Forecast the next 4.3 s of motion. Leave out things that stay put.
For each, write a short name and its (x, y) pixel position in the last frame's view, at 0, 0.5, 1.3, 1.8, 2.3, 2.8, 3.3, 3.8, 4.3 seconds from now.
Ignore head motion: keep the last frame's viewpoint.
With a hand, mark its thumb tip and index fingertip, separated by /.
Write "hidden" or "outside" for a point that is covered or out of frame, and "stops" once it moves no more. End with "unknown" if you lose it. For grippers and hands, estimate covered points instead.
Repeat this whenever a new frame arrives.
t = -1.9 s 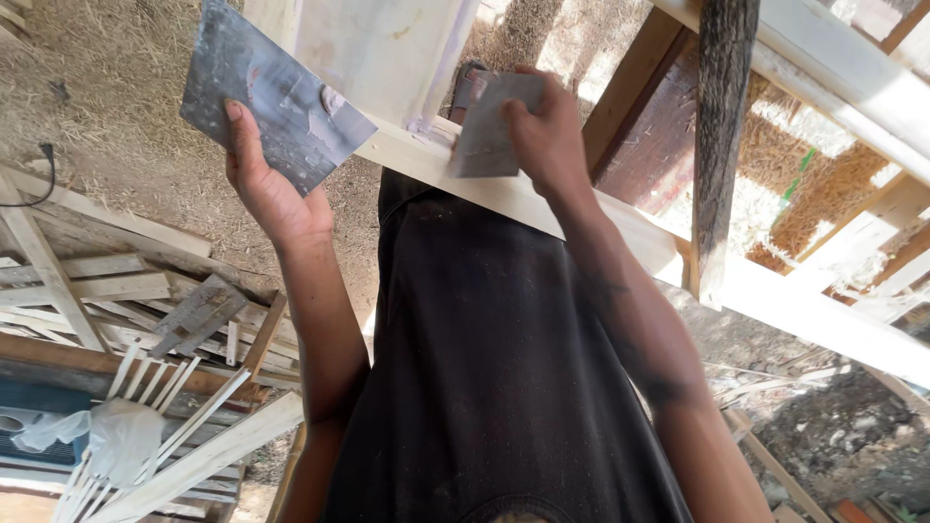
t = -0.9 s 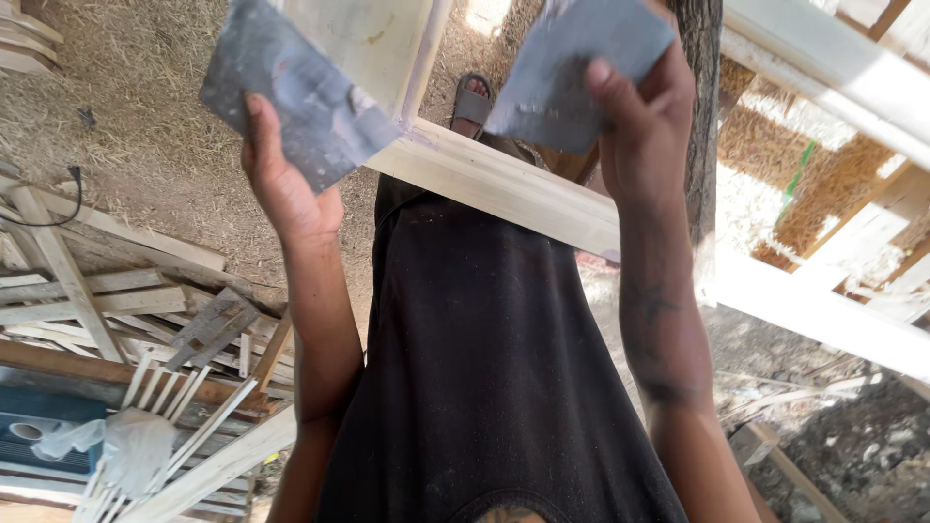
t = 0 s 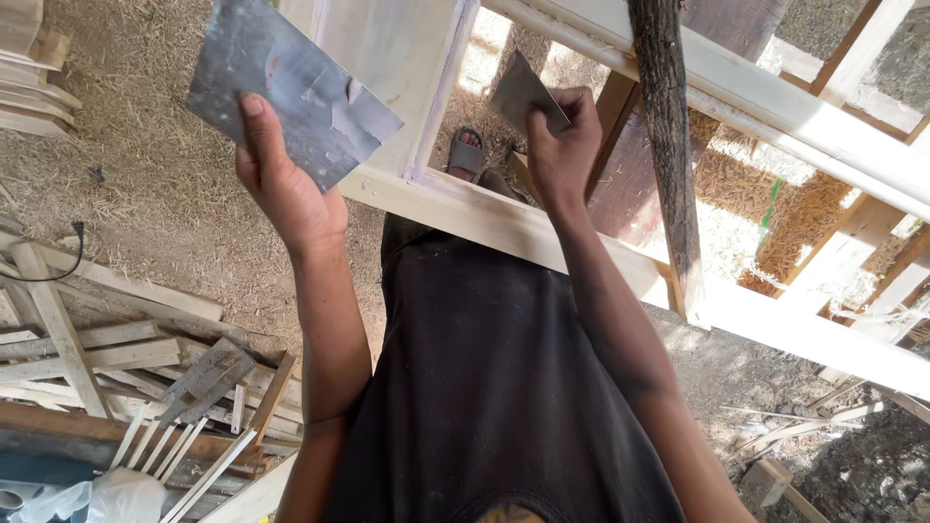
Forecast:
large metal putty plate: (288, 93) (308, 132) (316, 152) (322, 160) (330, 157) (333, 159) (350, 156) (354, 158) (352, 150)
small metal putty scraper: (526, 96) (507, 92) (494, 30) (511, 60) (491, 37) (536, 42) (491, 33) (480, 11) (537, 23)
left hand: (253, 105)/(266, 75) (273, 142)/(282, 116) (281, 160)/(286, 137) (288, 165)/(291, 141) (297, 163)/(299, 143) (303, 163)/(304, 141) (321, 157)/(323, 138) (327, 156)/(329, 137) (330, 149)/(333, 132)
right hand: (531, 108)/(542, 104) (529, 90)/(535, 82) (518, 42)/(496, 37) (525, 64)/(506, 49) (511, 53)/(492, 41) (540, 55)/(532, 30) (506, 49)/(487, 33) (496, 36)/(484, 14) (541, 43)/(533, 12)

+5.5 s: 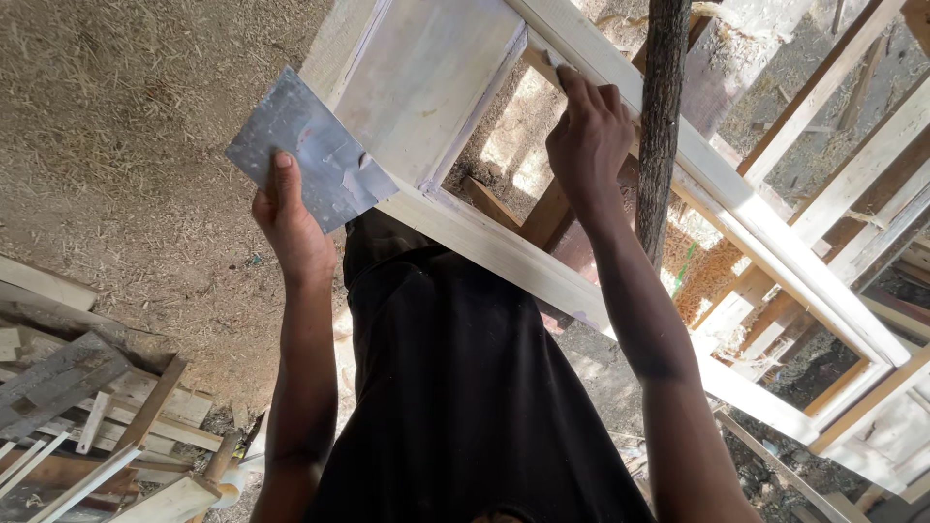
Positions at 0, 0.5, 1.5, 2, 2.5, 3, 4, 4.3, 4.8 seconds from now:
large metal putty plate: (310, 151) (295, 165) (439, 192) (304, 268) (595, 382) (687, 373) (823, 311) (798, 338) (827, 308)
small metal putty scraper: (559, 68) (516, 111) (531, 292) (413, 373) (644, 409) (736, 395) (761, 399) (833, 401) (765, 391)
left hand: (283, 157)/(295, 137) (268, 173)/(282, 153) (403, 192)/(440, 187) (273, 306)/(293, 254) (581, 407)/(582, 359) (693, 392)/(670, 355) (833, 330)/(802, 305) (813, 345)/(778, 334) (838, 323)/(806, 303)
right hand: (577, 96)/(563, 73) (513, 132)/(506, 107) (526, 319)/(531, 302) (415, 425)/(401, 402) (631, 422)/(647, 421) (729, 403)/(744, 400) (763, 418)/(769, 402) (826, 415)/(847, 405) (766, 404)/(774, 387)

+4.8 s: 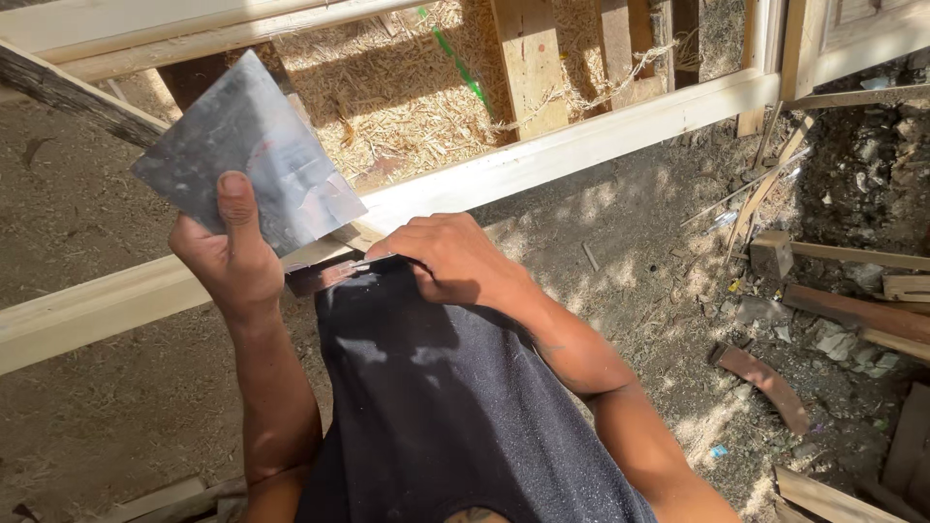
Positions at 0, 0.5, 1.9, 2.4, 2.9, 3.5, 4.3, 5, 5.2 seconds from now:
large metal putty plate: (250, 160) (174, 208) (210, 308) (200, 303) (207, 301) (211, 304) (152, 294) (134, 256) (128, 264)
small metal putty scraper: (363, 266) (578, 168) (386, 169) (412, 170) (383, 147) (385, 147) (389, 109) (369, 33) (410, 39)
left hand: (236, 180)/(250, 168) (145, 232)/(149, 201) (200, 327)/(200, 311) (185, 321)/(186, 307) (194, 320)/(196, 305) (198, 321)/(200, 304) (140, 313)/(145, 297) (128, 277)/(132, 262) (115, 284)/(117, 270)
right hand: (417, 262)/(375, 251) (598, 168)/(597, 134) (413, 165)/(373, 163) (435, 159)/(401, 168) (387, 150)/(392, 143) (391, 150)/(397, 140) (398, 111)/(384, 107) (374, 33)/(394, 16) (416, 34)/(436, 12)

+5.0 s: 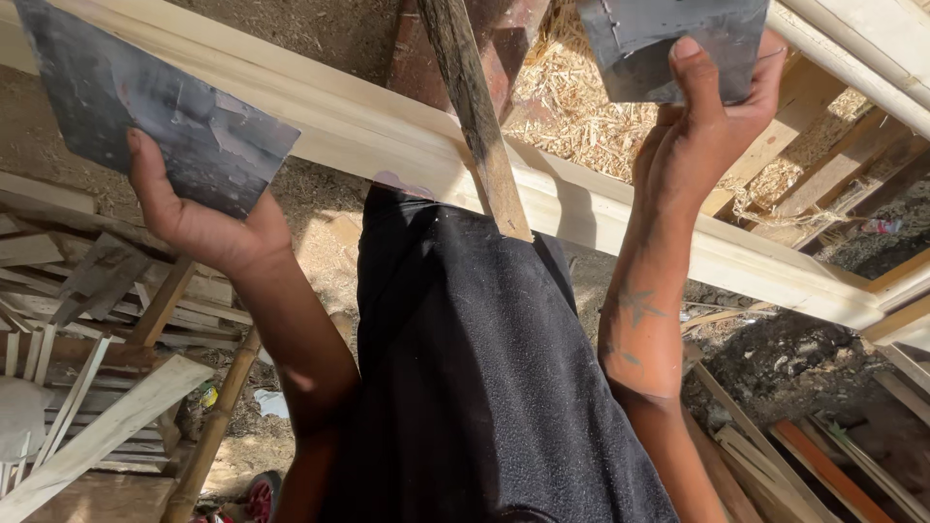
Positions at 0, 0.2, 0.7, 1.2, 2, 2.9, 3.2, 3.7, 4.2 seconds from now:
large metal putty plate: (153, 113) (143, 127) (162, 236) (250, 212) (232, 137) (211, 136) (221, 131) (239, 119) (248, 121)
small metal putty scraper: (673, 41) (706, 85) (697, 159) (575, 165) (662, 64) (580, 0) (644, 14) (643, 46) (606, 25)
left hand: (147, 160)/(136, 108) (128, 168)/(112, 116) (86, 251)/(149, 219) (190, 207)/(248, 196) (220, 166)/(175, 110) (203, 185)/(171, 113) (214, 183)/(185, 107) (228, 173)/(208, 102) (237, 176)/(210, 101)
right hand: (686, 56)/(719, 47) (728, 100)/(758, 77) (691, 167)/(708, 156) (583, 170)/(582, 160) (692, 72)/(692, 68) outside (662, 4)/outside (662, 59)/(649, 35) (627, 32)/(615, 13)

